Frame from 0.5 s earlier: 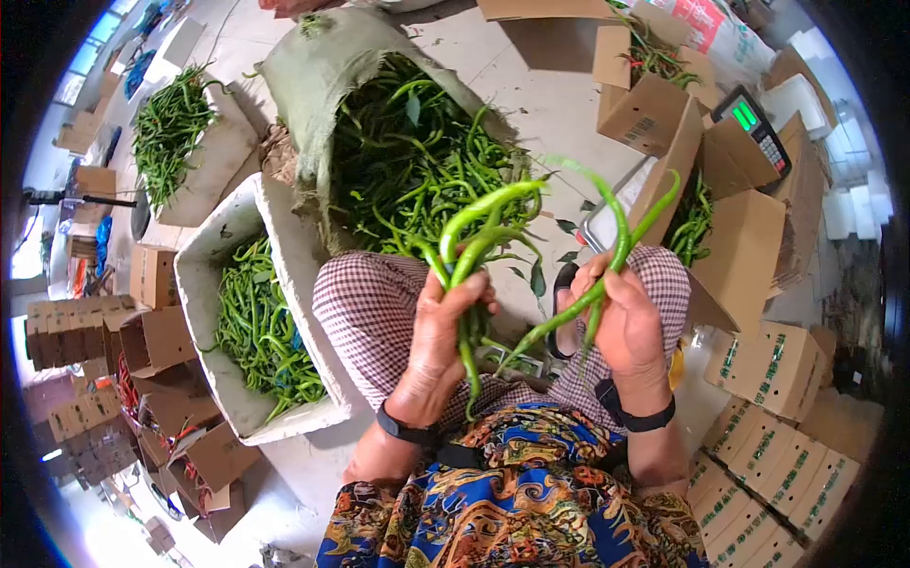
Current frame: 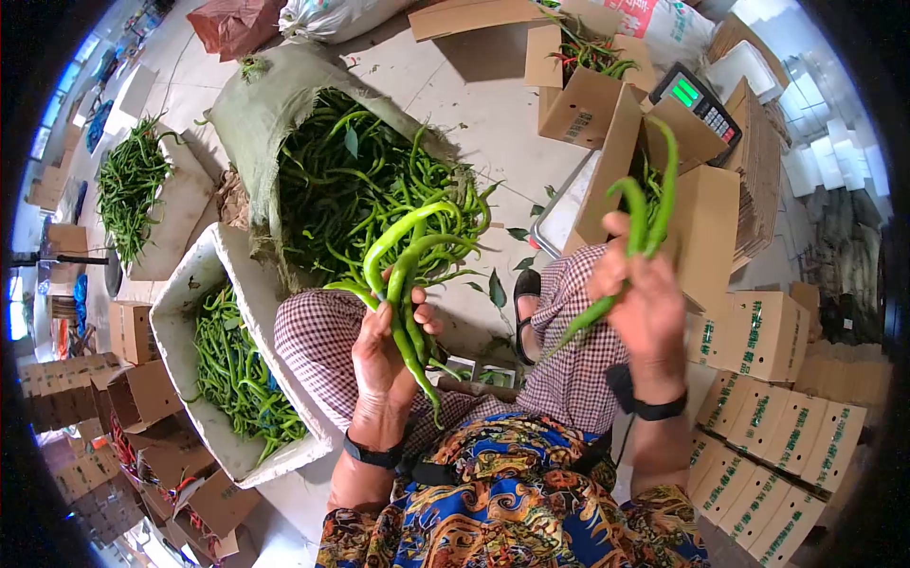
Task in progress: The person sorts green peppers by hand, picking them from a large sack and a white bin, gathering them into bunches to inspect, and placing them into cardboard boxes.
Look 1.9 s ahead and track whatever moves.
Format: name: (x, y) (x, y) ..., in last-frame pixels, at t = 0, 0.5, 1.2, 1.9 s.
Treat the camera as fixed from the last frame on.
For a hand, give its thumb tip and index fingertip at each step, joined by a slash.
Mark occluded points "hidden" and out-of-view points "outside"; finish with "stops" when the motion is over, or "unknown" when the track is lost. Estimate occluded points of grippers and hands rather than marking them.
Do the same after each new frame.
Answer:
small bunch of long green peppers: (637, 234) (722, 173) hidden hidden
bunch of curved green peppers: (398, 284) (415, 274) (450, 284) (451, 274)
left hand: (381, 304)/(393, 270) (390, 292)/(408, 265) (437, 306)/(443, 285) (418, 309)/(421, 285)
right hand: (645, 256)/(608, 221) (705, 180)/(699, 164) (479, 265)/(458, 267) (490, 292)/(478, 270)

